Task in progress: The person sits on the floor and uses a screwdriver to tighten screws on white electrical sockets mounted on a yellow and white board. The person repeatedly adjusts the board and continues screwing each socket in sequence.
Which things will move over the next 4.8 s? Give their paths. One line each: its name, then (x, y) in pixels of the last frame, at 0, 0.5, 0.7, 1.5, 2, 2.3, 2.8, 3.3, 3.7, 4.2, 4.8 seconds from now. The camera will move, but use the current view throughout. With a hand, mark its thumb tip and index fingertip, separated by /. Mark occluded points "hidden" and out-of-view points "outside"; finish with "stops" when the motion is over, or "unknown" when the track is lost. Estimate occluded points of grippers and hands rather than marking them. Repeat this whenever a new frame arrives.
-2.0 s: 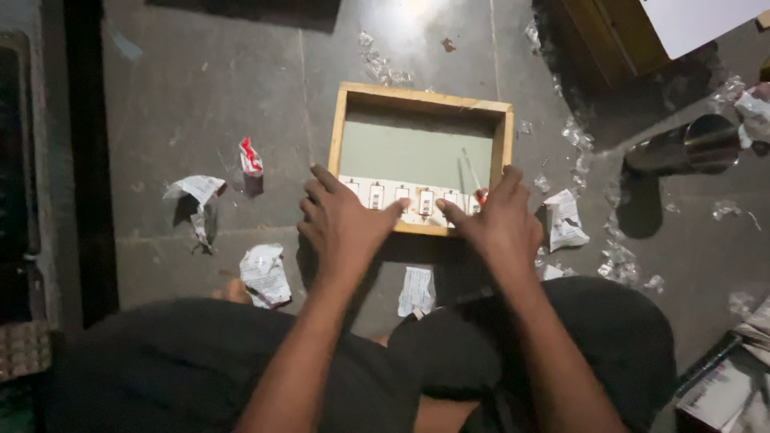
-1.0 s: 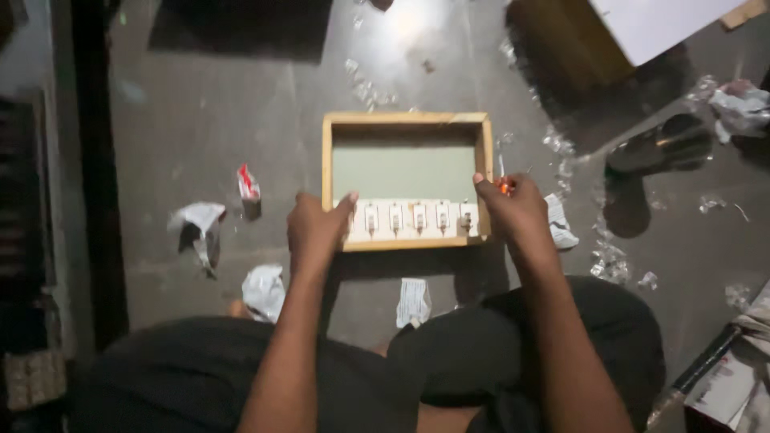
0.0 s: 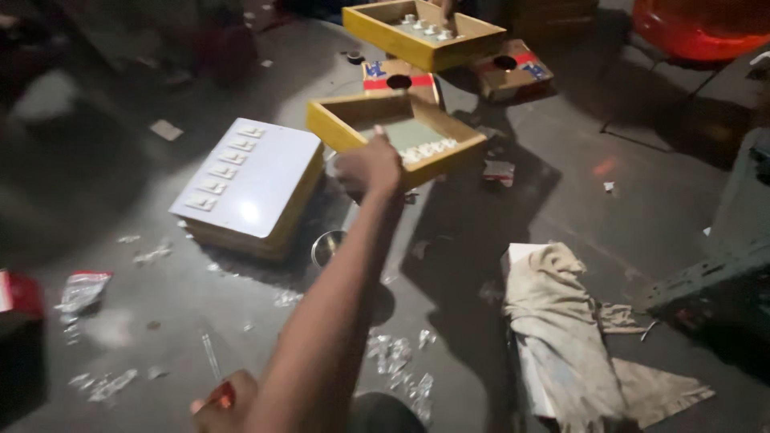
wooden switch box with white sockets: (397, 136) (384, 109) (390, 109) (423, 80) stops
yellow and white switch board: (248, 180) (248, 180) (248, 180) (213, 130) (181, 159) outside outside outside outside outside outside
red-handled screwdriver: (223, 391) (221, 368) (221, 361) (218, 324) (254, 266) (157, 323) (108, 427) (132, 399) (193, 335) (179, 365) (148, 376)
left hand: (384, 130)/(360, 161) (371, 120)/(350, 156) (383, 131)/(357, 160) (192, 132)/(118, 127) (163, 167)/(89, 168) outside outside outside outside/(96, 413) outside/(100, 424) outside
right hand: (369, 325)/(367, 320) (506, 283)/(516, 279) (509, 282)/(522, 277) (224, 296)/(255, 260) (230, 265)/(237, 265) (144, 347)/(138, 338) outside/(85, 412) (116, 419)/(148, 397) (182, 342)/(208, 341) (186, 373)/(187, 353) (165, 378)/(171, 353)

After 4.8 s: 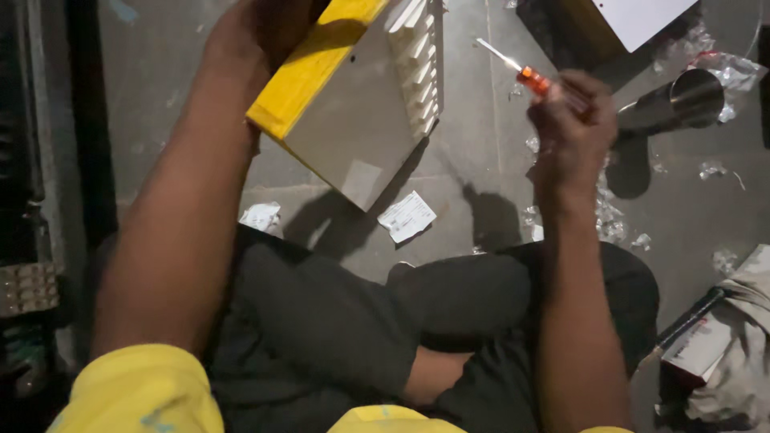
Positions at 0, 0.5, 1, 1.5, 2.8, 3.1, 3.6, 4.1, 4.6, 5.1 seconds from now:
yellow and white switch board: (351, 90) (358, 83) (368, 80) (373, 78) (369, 83) (366, 84) (362, 85) (372, 88) (378, 94) (376, 94)
red-handled screwdriver: (529, 78) (542, 66) (533, 55) (542, 45) (538, 51) (533, 52) (525, 69) (523, 70) (536, 66) (525, 70)
left hand: (371, 19)/(398, 9) (375, 6)/outside (390, 21)/(420, 7) (397, 14)/(425, 0) (396, 13)/(427, 1) (395, 14)/(427, 3) (396, 26)/(425, 13) (414, 35)/(438, 22) (416, 36)/(436, 27) (417, 42)/(432, 33)
right hand: (555, 88)/(564, 77) (580, 74)/(603, 73) (557, 70)/(588, 67) (568, 65)/(616, 42) (570, 64)/(607, 49) (558, 68)/(596, 52) (549, 80)/(565, 77) (516, 104)/(537, 68) (534, 89)/(551, 52) (523, 89)/(538, 74)

